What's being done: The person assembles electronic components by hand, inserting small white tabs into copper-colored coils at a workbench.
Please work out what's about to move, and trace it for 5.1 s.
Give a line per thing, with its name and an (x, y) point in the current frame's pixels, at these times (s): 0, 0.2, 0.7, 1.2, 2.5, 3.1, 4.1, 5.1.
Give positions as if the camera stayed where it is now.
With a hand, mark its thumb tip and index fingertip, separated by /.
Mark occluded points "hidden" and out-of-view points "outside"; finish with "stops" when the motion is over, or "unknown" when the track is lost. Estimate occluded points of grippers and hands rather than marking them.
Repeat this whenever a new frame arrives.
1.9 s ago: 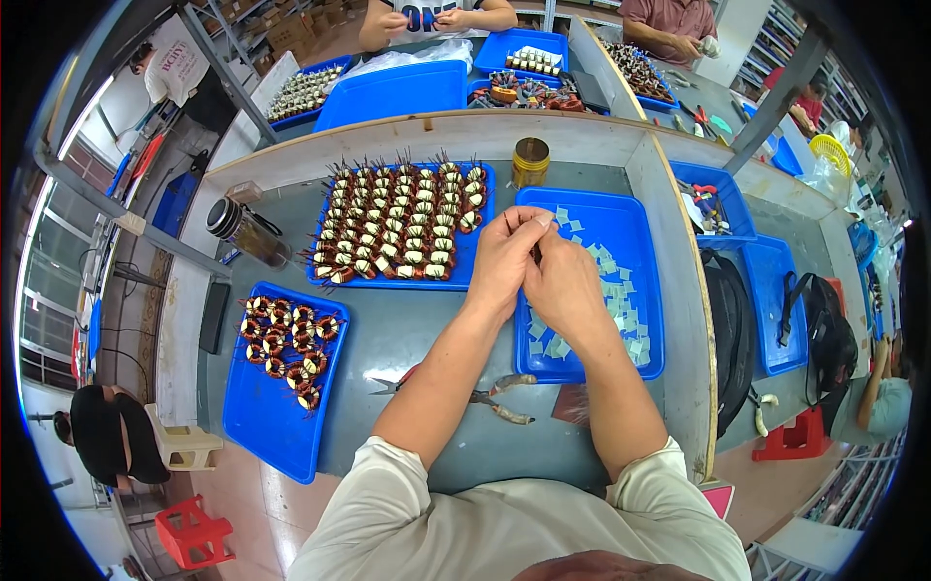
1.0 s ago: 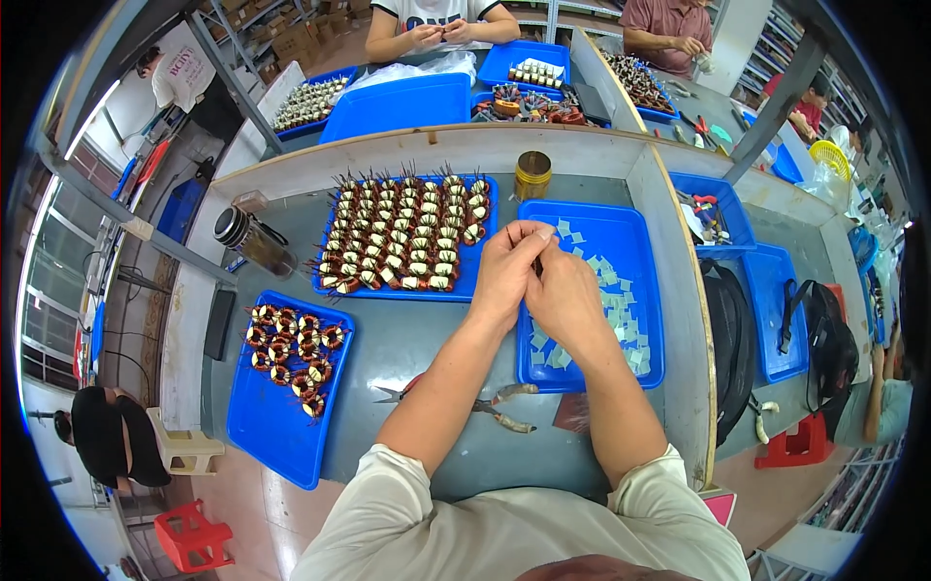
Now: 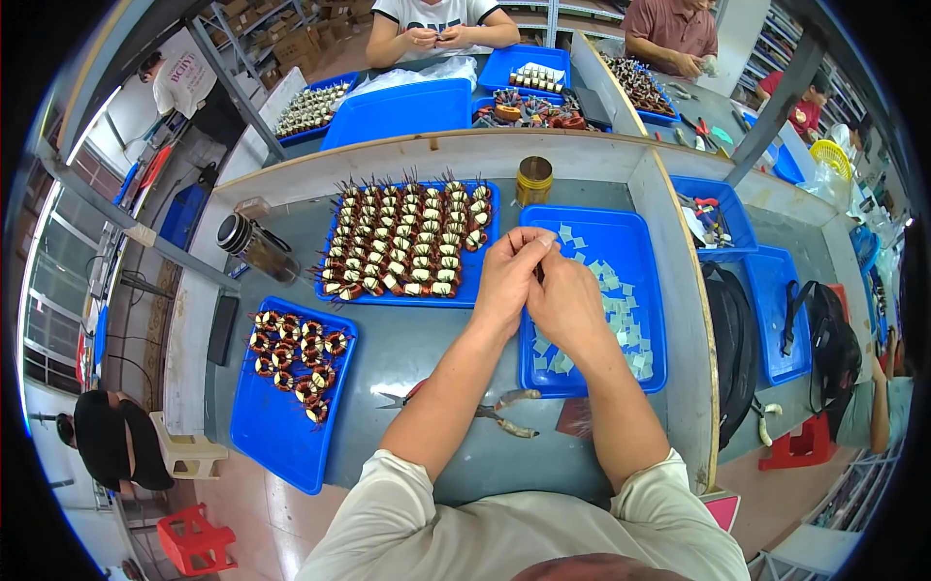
copper-wound ring coil: (538, 272) (538, 271) (535, 271) (533, 273) (521, 255) (520, 255) (457, 246) (480, 259)
left hand: (546, 236)/(551, 239) (546, 235)/(551, 237) (545, 236)/(552, 237) (543, 237)/(551, 239) (534, 243)/(531, 229) (545, 258)/(546, 246) (478, 259)/(468, 240) (498, 276)/(490, 262)
right hand: (530, 272)/(539, 266) (530, 272)/(540, 265) (529, 273)/(538, 272) (529, 273)/(539, 271) (568, 251)/(574, 243) (561, 269)/(560, 266) (689, 249)/(677, 245) (700, 254)/(686, 248)

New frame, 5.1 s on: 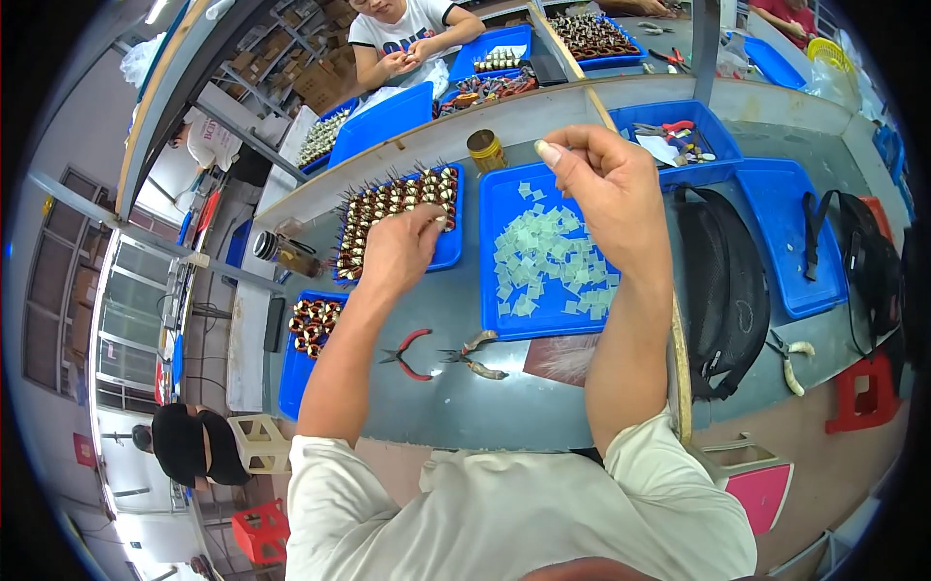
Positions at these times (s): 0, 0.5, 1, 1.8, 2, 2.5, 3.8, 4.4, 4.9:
copper-wound ring coil: (329, 348) (329, 348) (329, 348) (332, 349) (335, 360) (307, 349) (495, 197) (465, 203) (482, 204)
left hand: (443, 229)/(438, 220) (452, 394)/(430, 365) (367, 377)/(343, 358) (343, 357)/(328, 338) (338, 368)/(326, 344) (293, 333)/(296, 328) (483, 209)/(493, 175) (485, 208)/(483, 186) (502, 205)/(500, 191)

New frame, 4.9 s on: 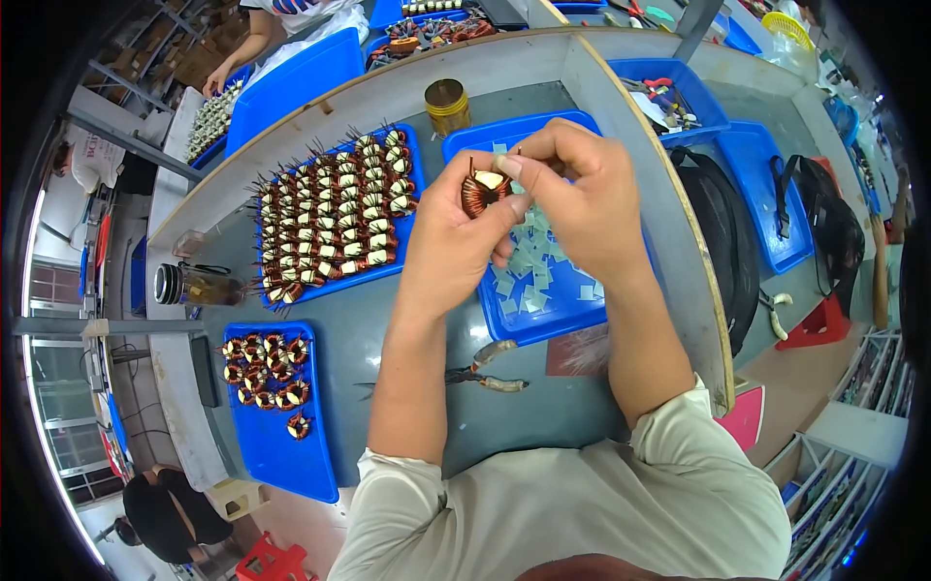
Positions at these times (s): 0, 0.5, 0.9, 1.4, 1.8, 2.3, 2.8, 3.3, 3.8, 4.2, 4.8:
copper-wound ring coil: (486, 193) (486, 203) (507, 190) (498, 180) (477, 186) (492, 190) (473, 200) (429, 170) (425, 174) (509, 162) (420, 181)
left hand: (526, 197)/(514, 175) (505, 220)/(505, 178) (537, 219)/(516, 157) (523, 199)/(499, 152) (514, 188)/(492, 155) (522, 194)/(512, 169) (494, 183)/(491, 182) (473, 195)/(434, 127) (465, 174)/(410, 129) (529, 257)/(499, 147) (354, 163)/(436, 148)
right hand: (508, 167)/(515, 160) (499, 163)/(506, 162) (518, 176)/(520, 156) (522, 172)/(520, 152) (495, 190)/(496, 160) (515, 189)/(500, 161) (485, 179)/(493, 180) (506, 156)/(503, 149) (469, 164)/(433, 191) (532, 140)/(510, 165) (481, 174)/(473, 188)

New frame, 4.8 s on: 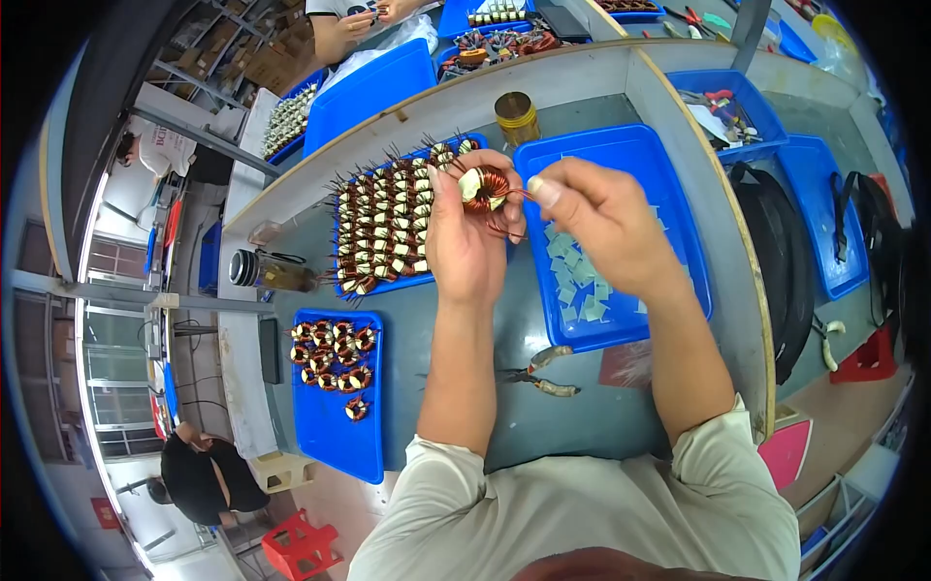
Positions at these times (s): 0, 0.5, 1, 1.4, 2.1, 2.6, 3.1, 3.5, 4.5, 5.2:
copper-wound ring coil: (483, 189) (495, 230) (519, 234) (483, 214) (514, 210) (506, 220) (511, 216) (493, 208) (487, 211) (475, 224)
left hand: (424, 170)/(499, 158) (467, 179)/(505, 200) (517, 192)/(525, 218) (442, 172)/(486, 182) (477, 165)/(523, 181) (486, 167)/(513, 204) (500, 175)/(518, 209) (465, 170)/(492, 197) (458, 163)/(498, 185) (436, 175)/(491, 194)
right hand: (539, 184)/(533, 196) (528, 215)/(540, 223) (538, 219)/(551, 215) (519, 237)/(512, 197) (517, 223)/(516, 210) (534, 230)/(542, 216) (528, 241)/(545, 236) (511, 219)/(543, 230) (498, 239)/(518, 217) (497, 247)/(508, 215)

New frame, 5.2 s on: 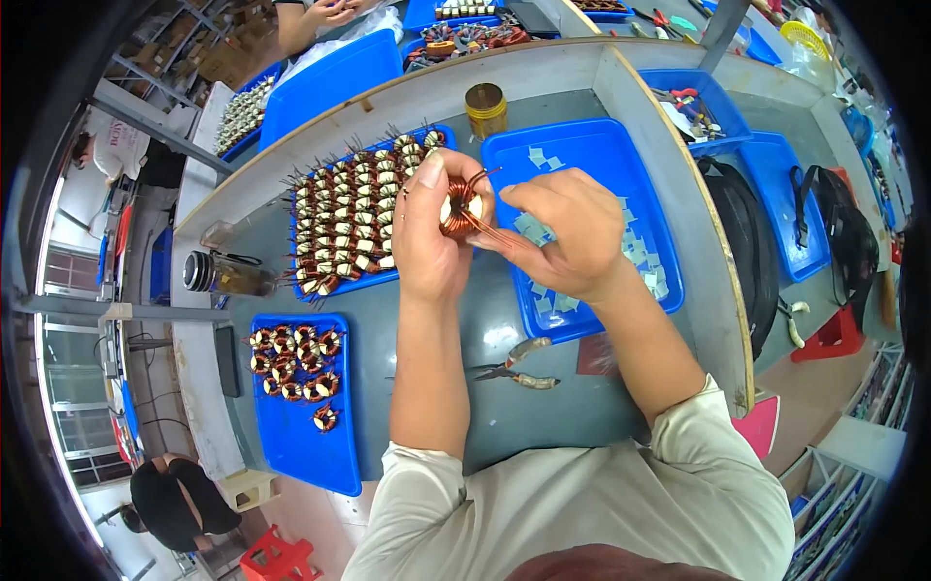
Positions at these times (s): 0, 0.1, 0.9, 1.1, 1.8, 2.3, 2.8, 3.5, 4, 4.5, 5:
copper-wound ring coil: (463, 212) (461, 213) (476, 233) (467, 217) (505, 227) (496, 220) (495, 211) (489, 211) (474, 202) (491, 212) (500, 222)
left hand: (424, 159)/(478, 182) (422, 162)/(478, 185) (476, 190)/(489, 220) (445, 170)/(481, 198) (475, 169)/(517, 204) (468, 170)/(505, 201) (471, 167)/(510, 198) (460, 161)/(504, 180) (427, 159)/(486, 172) (468, 160)/(503, 187) (495, 170)/(517, 197)
right hand: (483, 236)/(499, 203) (480, 240)/(494, 205) (497, 246)/(491, 229) (494, 241)/(482, 208) (508, 220)/(498, 209) (502, 216)/(495, 198) (501, 222)/(502, 208) (499, 218)/(503, 206) (534, 177)/(533, 179) (514, 201)/(525, 208) (534, 202)/(533, 231)

